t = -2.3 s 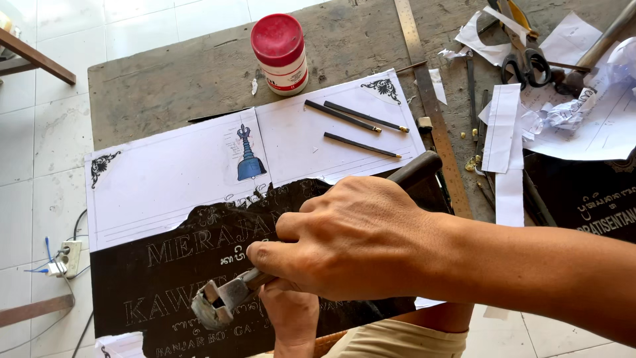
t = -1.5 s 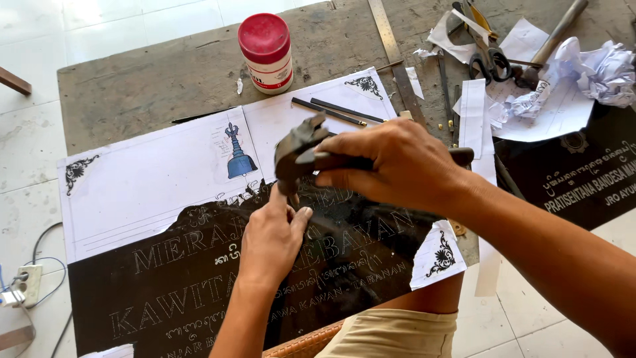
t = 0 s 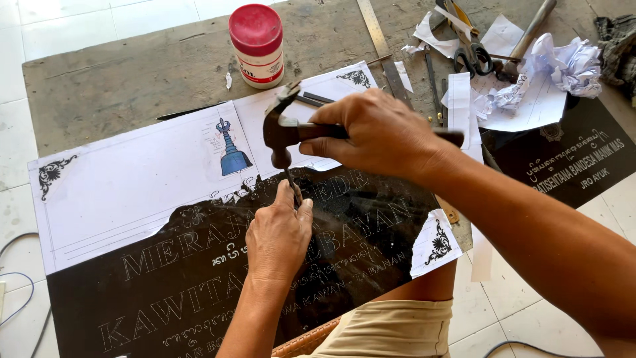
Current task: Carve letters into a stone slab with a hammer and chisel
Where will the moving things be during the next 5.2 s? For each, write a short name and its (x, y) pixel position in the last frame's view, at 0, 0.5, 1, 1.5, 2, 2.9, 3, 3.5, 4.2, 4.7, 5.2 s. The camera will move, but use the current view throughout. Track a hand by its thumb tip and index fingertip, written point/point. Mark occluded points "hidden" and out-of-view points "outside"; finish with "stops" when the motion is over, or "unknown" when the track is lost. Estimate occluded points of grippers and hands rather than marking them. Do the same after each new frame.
claw hammer: (310, 130) (292, 132) (316, 130) (286, 122) (274, 130) (260, 157) (267, 163) (298, 145) (338, 191) (287, 226) (268, 222)
thin metal chisel: (294, 189) (275, 190) (295, 195) (296, 194) (294, 198) (288, 206) (288, 205) (253, 210) (205, 217) hidden hidden
left hand: (303, 202)/(297, 201) (297, 198)/(287, 203) (311, 212)/(300, 212) (312, 213)/(303, 210) (311, 216)/(299, 214) (311, 220)/(298, 221) (311, 218)/(298, 221) (275, 234)/(275, 198) (244, 215)/(235, 207) (287, 221)/(281, 206) (283, 229)/(281, 208)
right hand: (310, 140)/(313, 141) (290, 146)/(294, 136) (307, 151)/(314, 146) (278, 143)/(290, 140) (266, 153)/(274, 142) (260, 173)/(270, 161) (268, 179)/(278, 167) (297, 166)/(291, 152) (322, 210)/(317, 188) (287, 243)/(287, 215) (270, 238)/(267, 205)

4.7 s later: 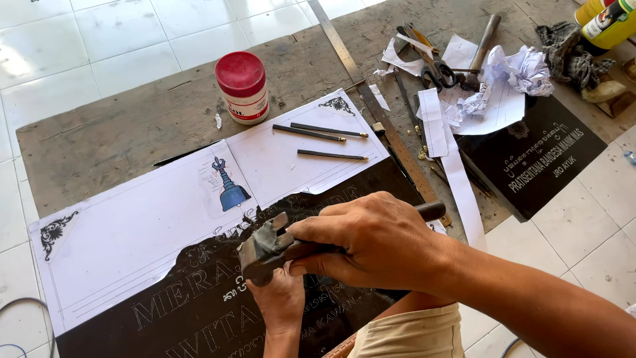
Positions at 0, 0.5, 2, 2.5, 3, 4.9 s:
claw hammer: (293, 250) (275, 249) (240, 207) (256, 169) (342, 168) (470, 255)
thin metal chisel: hidden hidden (272, 229) (282, 216) hidden (344, 234)
left hand: (289, 246)/(281, 233) (285, 255)/(282, 234) (298, 233)/(292, 230) (302, 226)/(293, 228) (306, 281)/(319, 251) (369, 235)/(353, 248)
right hand: (295, 266)/(291, 240) (280, 264)/(272, 233) (243, 221)/(253, 201) (256, 182)/(261, 169) (335, 189)/(327, 168) (463, 253)/(457, 269)

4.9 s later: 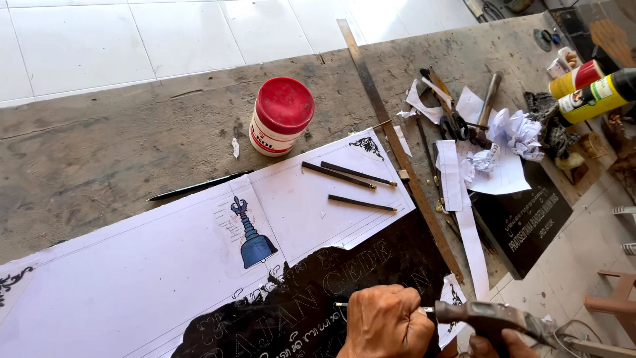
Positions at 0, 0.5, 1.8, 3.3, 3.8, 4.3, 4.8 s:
claw hammer: (494, 328) (482, 286) (419, 211) (467, 279) (466, 256) (453, 235) (446, 235)
thin metal chisel: (386, 307) (374, 291) (357, 255) (374, 279) (368, 266) (356, 264) (345, 262)
left hand: (417, 314)/(398, 326) (400, 286)/(390, 302) (359, 251)/(370, 269) (353, 295)/(360, 285) (356, 290)/(357, 281) (350, 288)/(347, 282) (344, 286)/(339, 281)
right hand: (489, 327)/(478, 340) (471, 297)/(462, 290) (411, 230)/(405, 213) (453, 291)/(455, 281) (451, 264)/(450, 260) (436, 247)/(432, 239) (433, 244)/(430, 236)

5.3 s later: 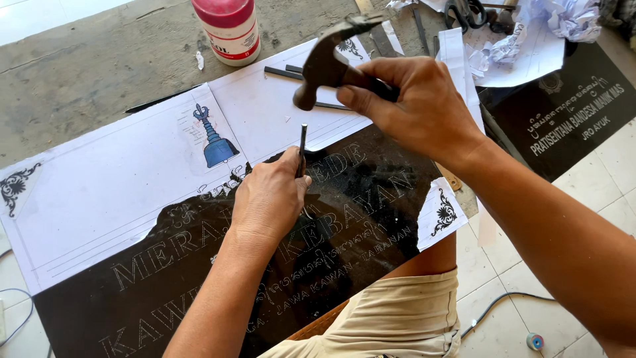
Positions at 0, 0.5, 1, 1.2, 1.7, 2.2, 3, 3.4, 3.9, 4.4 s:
claw hammer: (356, 79) (340, 76) (353, 87) (397, 109) (439, 122) (358, 90) (268, 105) (227, 127) (354, 134) (347, 146)
thin metal chisel: (302, 155) (292, 154) (274, 148) (326, 165) (343, 168) (309, 156) (278, 172) (271, 183) (281, 210) (290, 233)
left hand: (306, 181)/(293, 176) (300, 180)/(286, 175) (297, 172)/(287, 165) (309, 188)/(315, 186) (314, 186)/(322, 191) (307, 186)/(305, 182) (295, 191)/(285, 190) (292, 195)/(279, 198) (325, 247)/(327, 213) (300, 233)/(307, 219)
right hand: (338, 96)/(341, 93) (327, 92)/(335, 93) (339, 107)/(340, 98) (383, 126)/(386, 118) (419, 140)/(424, 122) (354, 116)/(354, 99) (261, 129)/(274, 115) (223, 147)/(236, 128) (336, 142)/(339, 148) (340, 155)/(335, 153)

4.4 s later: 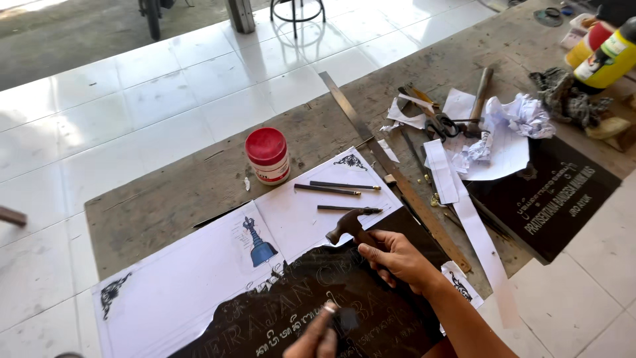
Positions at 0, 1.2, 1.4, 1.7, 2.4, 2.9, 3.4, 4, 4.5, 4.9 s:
claw hammer: (366, 240) (450, 253) (459, 259) (445, 267) (413, 226) (382, 210) (351, 201) (337, 196) (318, 208) (295, 224)
thin metal chisel: (324, 320) (352, 264) (361, 268) (365, 273) (354, 256) (339, 254) (325, 253) (318, 255) (311, 258) (304, 268)
left hand: (333, 320)/(338, 306) (346, 283)/(344, 274) (341, 281)/(348, 280) (338, 286)/(349, 281) (349, 278)/(346, 271) (341, 275)/(337, 273) (335, 272)/(322, 274) (332, 272)/(323, 272) (327, 274)/(319, 277) (322, 275)/(315, 278)
right hand: (361, 248)/(357, 245) (437, 269)/(430, 247) (444, 272)/(447, 259) (427, 278)/(428, 267) (399, 236)/(400, 229) (373, 215)/(372, 215) (344, 212)/(350, 210) (328, 207)/(342, 209) (313, 218)/(319, 212) (294, 237)/(299, 226)

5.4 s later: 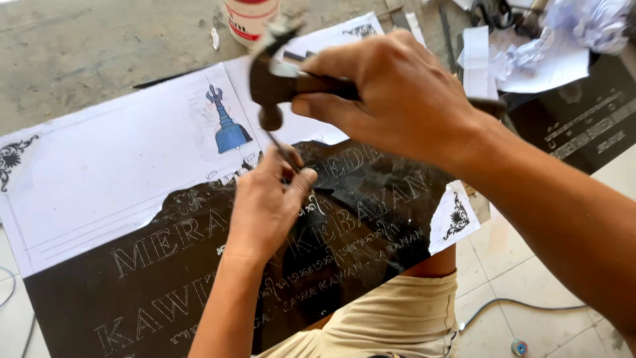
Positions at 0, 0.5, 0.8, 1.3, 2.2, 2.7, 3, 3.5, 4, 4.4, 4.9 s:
claw hammer: (308, 85) (347, 58) (303, 66) (253, 113) (390, 134) (387, 139) (338, 128) (216, 128) (269, 73) (285, 86) (313, 62)
thin metal chisel: (287, 158) (309, 152) (297, 156) (282, 173) (269, 186) (262, 193) (268, 192) (275, 182) (282, 172) (287, 164) (288, 155)
left hand: (313, 174)/(301, 169) (320, 180)/(314, 176) (315, 182)/(307, 177) (310, 184)/(296, 187) (386, 280)/(391, 259) (294, 189)/(278, 193) (293, 180)/(281, 194) (285, 195)/(276, 199) (306, 168)/(297, 176) (310, 167)/(301, 173) (313, 164)/(300, 168)
right hand: (300, 102)/(311, 97) (328, 81)/(331, 66) (289, 95)/(306, 91) (248, 134)/(255, 116) (374, 135)/(379, 147) (374, 146)/(372, 151) (331, 146)/(337, 137) (255, 128)/(266, 138) (274, 90)/(288, 91) (292, 96)/(303, 94) (311, 82)/(313, 77)

